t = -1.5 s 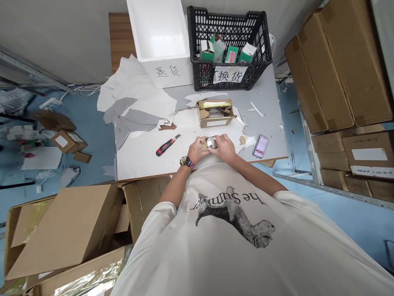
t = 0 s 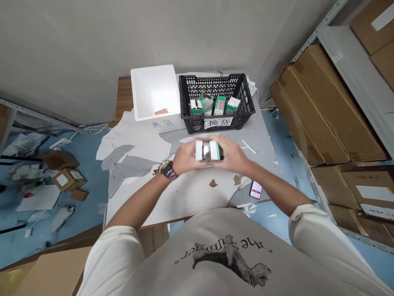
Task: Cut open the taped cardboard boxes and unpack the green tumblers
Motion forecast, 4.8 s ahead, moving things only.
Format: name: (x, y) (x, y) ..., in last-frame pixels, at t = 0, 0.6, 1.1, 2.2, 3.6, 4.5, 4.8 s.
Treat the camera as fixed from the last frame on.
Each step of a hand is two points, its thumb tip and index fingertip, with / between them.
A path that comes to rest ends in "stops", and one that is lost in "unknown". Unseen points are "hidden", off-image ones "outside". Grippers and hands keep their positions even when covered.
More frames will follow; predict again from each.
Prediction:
green and white tumbler carton: (209, 150) (212, 102) (211, 109) (210, 112) hidden hidden hidden
torn open cardboard box: (207, 158) (207, 158) (207, 158) (205, 161) (328, 291) hidden hidden
left hand: (207, 159)/(204, 141) (215, 115)/(212, 102) (210, 115)/(209, 103) (185, 167)/(189, 160) (309, 256)/(303, 247) (193, 191)/(191, 187) (166, 206)/(162, 199)
right hand: (211, 161)/(206, 136) (212, 111)/(212, 99) (211, 117)/(209, 101) (220, 165)/(220, 159) outside (237, 198)/(237, 190) (203, 190)/(203, 183)

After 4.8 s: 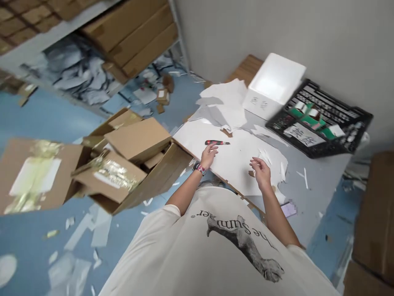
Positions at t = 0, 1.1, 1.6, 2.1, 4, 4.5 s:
large taped cardboard box: (40, 175) (27, 181) outside (216, 114) stops
small flat taped cardboard box: (111, 177) (111, 177) (111, 177) (111, 177) (180, 134) (188, 137)
left hand: (217, 149)/(216, 144) outside/(4, 201) outside (206, 114)/(200, 111) (166, 121)/(171, 121) (131, 141)/(121, 136)

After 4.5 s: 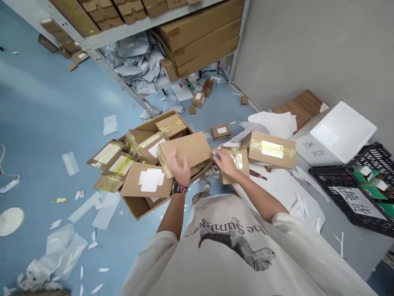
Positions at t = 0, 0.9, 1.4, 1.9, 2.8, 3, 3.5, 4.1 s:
small flat taped cardboard box: (235, 164) (236, 164) (230, 164) (231, 178) (285, 206) (280, 204) (280, 208) (283, 215)
left hand: (185, 157)/(176, 147) (204, 164)/(199, 151) (227, 155)/(227, 140) (226, 165)/(221, 162) (274, 187)/(264, 192) (273, 197)/(266, 190) (272, 195)/(267, 192) unknown
right hand: (215, 157)/(212, 150) (223, 154)/(221, 146) (242, 172)/(243, 168) (254, 185)/(245, 183) (303, 231)/(299, 223) (291, 227)/(295, 217) (294, 227)/(287, 221) (305, 235)/(300, 226)

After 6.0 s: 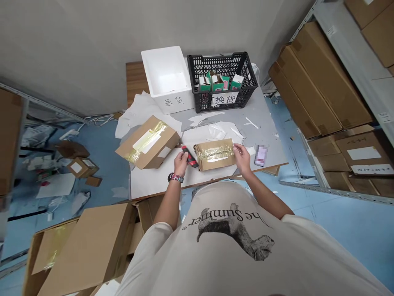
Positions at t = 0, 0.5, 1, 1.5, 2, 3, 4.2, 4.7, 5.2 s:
red and black utility knife: (188, 156) (219, 162) (218, 149) (226, 146) (220, 144) (223, 142) (217, 144) (218, 144) (224, 142)
left hand: (187, 151)/(188, 155) (199, 160)/(196, 152) (206, 161)/(200, 147) (206, 154)/(202, 144) (204, 150)/(202, 146) (203, 155)/(197, 147) stops
right hand: (233, 148)/(232, 145) (213, 152)/(211, 151) (223, 155)/(215, 141) (225, 147)/(221, 143) (221, 145)/(219, 145) (218, 145)/(216, 146) (213, 147)/(212, 149) (215, 147)/(214, 148) (218, 146)/(217, 147)

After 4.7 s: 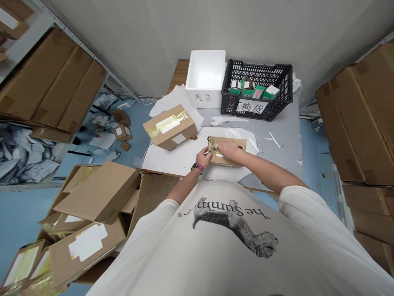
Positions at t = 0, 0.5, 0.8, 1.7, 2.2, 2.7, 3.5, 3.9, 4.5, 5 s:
red and black utility knife: (228, 147) (234, 147) (234, 147) (236, 150) (253, 146) (264, 153) (252, 150) (262, 152) (244, 150) (243, 149)
left hand: (211, 153)/(210, 147) (212, 153)/(211, 147) (211, 153)/(211, 147) (211, 154)/(211, 147) (211, 154)/(211, 147) (211, 154)/(211, 147) (211, 153)/(211, 147) (210, 153)/(210, 147) (222, 154)/(222, 143) (223, 156)/(223, 142)
right hand: (223, 148)/(223, 150) (227, 148)/(226, 150) (228, 149)/(227, 151) (231, 150)/(230, 152) (242, 150)/(242, 152) (257, 155)/(255, 156) (247, 152)/(246, 154) (250, 152)/(248, 153) (240, 149)/(240, 149) (235, 150)/(233, 149)

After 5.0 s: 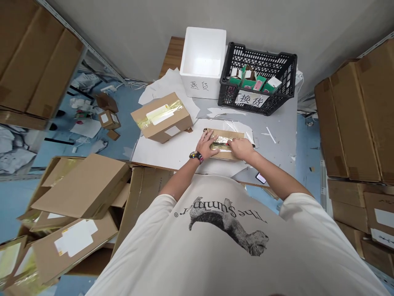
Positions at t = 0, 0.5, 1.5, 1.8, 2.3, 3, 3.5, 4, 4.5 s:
red and black utility knife: (239, 145) (255, 147) (253, 149) (244, 140) (249, 155) (245, 162) (244, 162) (257, 169) (237, 150)
left hand: (218, 151)/(218, 136) (217, 152)/(218, 136) (228, 154)/(230, 145) (234, 157)/(232, 146) (229, 162)/(232, 149) (225, 162)/(230, 151) (225, 163)/(230, 152) (228, 163)/(230, 147) (224, 149)/(230, 138)
right hand: (231, 146)/(229, 145) (249, 148)/(247, 148) (250, 148)/(248, 149) (237, 141)/(240, 141) (246, 149)/(245, 151) (242, 158)/(241, 162) (240, 159)/(239, 164) (253, 163)/(251, 168) (228, 152)/(236, 145)

